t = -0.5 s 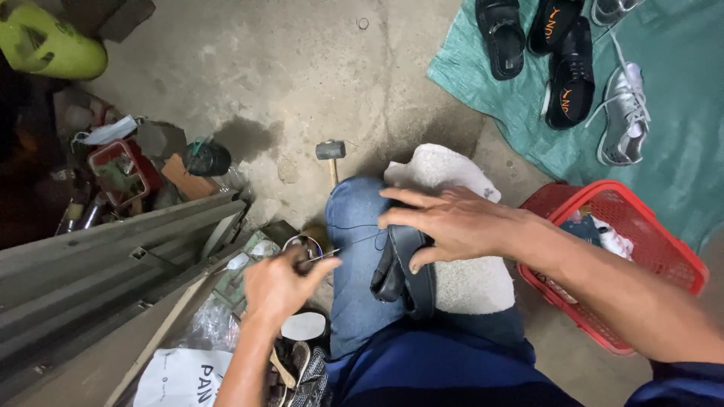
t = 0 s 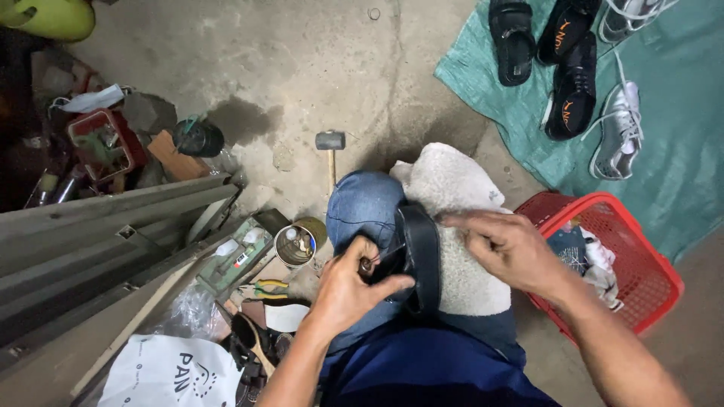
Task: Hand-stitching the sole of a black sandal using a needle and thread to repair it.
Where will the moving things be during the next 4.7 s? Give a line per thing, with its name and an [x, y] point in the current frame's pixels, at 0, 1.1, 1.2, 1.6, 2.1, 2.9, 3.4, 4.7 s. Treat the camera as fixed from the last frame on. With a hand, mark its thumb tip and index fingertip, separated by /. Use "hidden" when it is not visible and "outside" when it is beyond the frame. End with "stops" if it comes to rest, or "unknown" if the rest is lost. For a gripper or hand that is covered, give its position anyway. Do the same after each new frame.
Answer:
black sandal with loose stitching thread: [414, 258] [415, 259] [414, 259] [416, 261] [408, 264] [430, 250] [430, 263] [412, 252]
stitching awl: [366, 266] [375, 249] [382, 242] [334, 289] [245, 292] [421, 277] [396, 274] [302, 226]
black thread: [368, 224] hidden hidden hidden [443, 220] [475, 217] [493, 227] [451, 230]
left hand: [408, 285]/[373, 260] [387, 250]/[374, 271] [384, 237]/[371, 255] [363, 291]/[358, 294] [261, 288]/[251, 278] [444, 249]/[418, 281] [406, 265]/[393, 263] [315, 232]/[305, 218]
right hand: [464, 233]/[440, 220] [408, 256]/[431, 214] [408, 254]/[432, 224] [413, 255]/[447, 249] [461, 226]/[460, 226] [555, 181]/[556, 202] [560, 212]/[562, 230] [515, 222]/[519, 217]

